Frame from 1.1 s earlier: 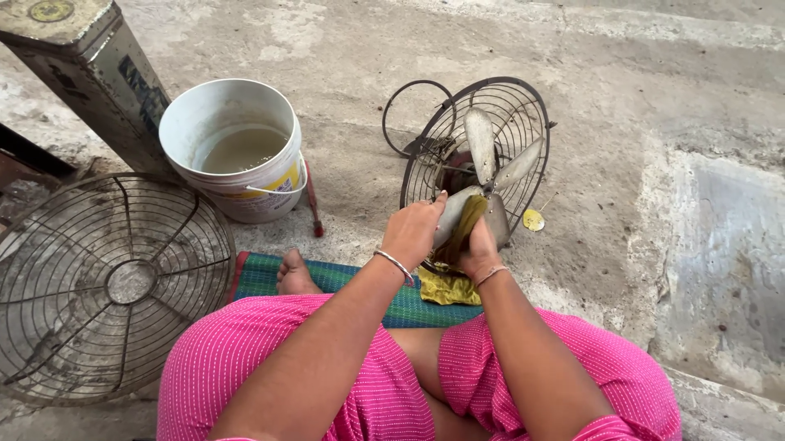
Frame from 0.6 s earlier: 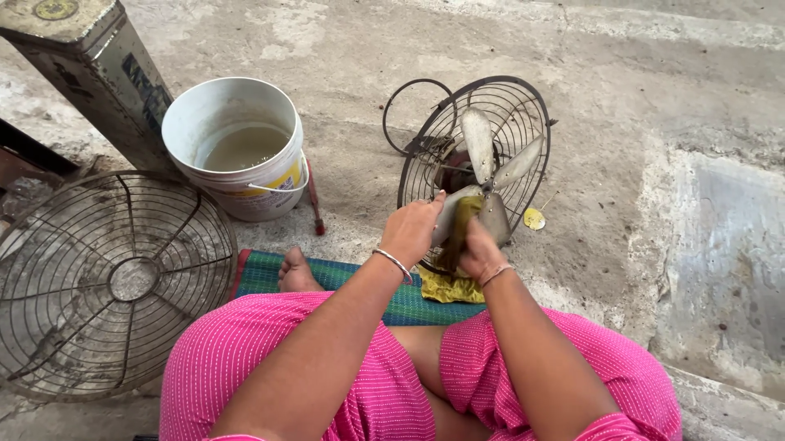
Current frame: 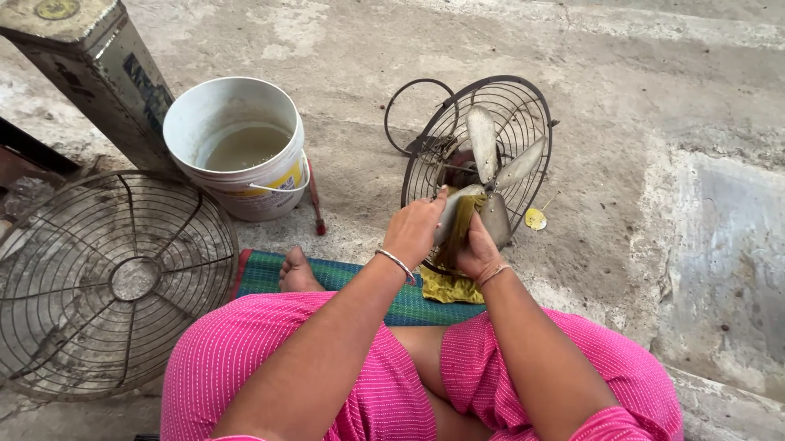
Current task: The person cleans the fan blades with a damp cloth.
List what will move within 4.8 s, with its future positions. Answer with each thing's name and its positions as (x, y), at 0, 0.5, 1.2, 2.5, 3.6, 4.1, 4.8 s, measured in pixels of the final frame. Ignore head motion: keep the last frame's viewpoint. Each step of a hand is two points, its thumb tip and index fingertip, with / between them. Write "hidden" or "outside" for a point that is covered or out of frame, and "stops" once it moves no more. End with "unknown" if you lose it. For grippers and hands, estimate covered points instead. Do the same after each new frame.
damp yellow cloth: (462, 222) (460, 222) (458, 229) (459, 232) (459, 235) (458, 204) (454, 229)
left hand: (435, 216)/(442, 185) (435, 219)/(446, 176) (430, 215)/(439, 176) (435, 222)/(449, 176) (427, 192)/(430, 203) stops
right hand: (468, 201)/(439, 204) (466, 204)/(446, 203) (460, 217)/(449, 218) (464, 215)/(455, 215) (446, 262)/(418, 239) (451, 243)/(437, 216) (453, 251)/(443, 235)

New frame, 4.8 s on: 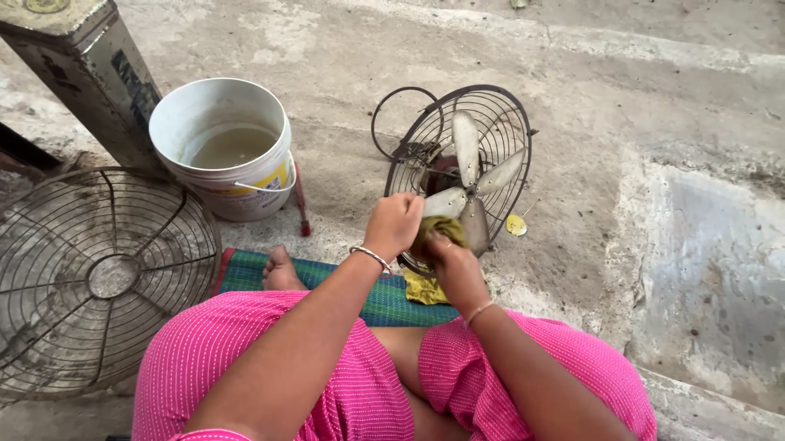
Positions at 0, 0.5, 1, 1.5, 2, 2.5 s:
damp yellow cloth: (439, 233) (433, 233) (450, 222) (463, 218) (460, 216) (469, 218)
left hand: (418, 196)/(418, 211) (422, 208)/(420, 202) (415, 213)/(422, 193) (408, 217)/(425, 187) (414, 216)/(431, 185) (416, 217)/(432, 184)
right hand: (438, 255)/(429, 239) (449, 230)/(445, 221) (469, 208)/(427, 210) (478, 202)/(431, 196) (476, 200)/(441, 192) (496, 196)/(459, 192)

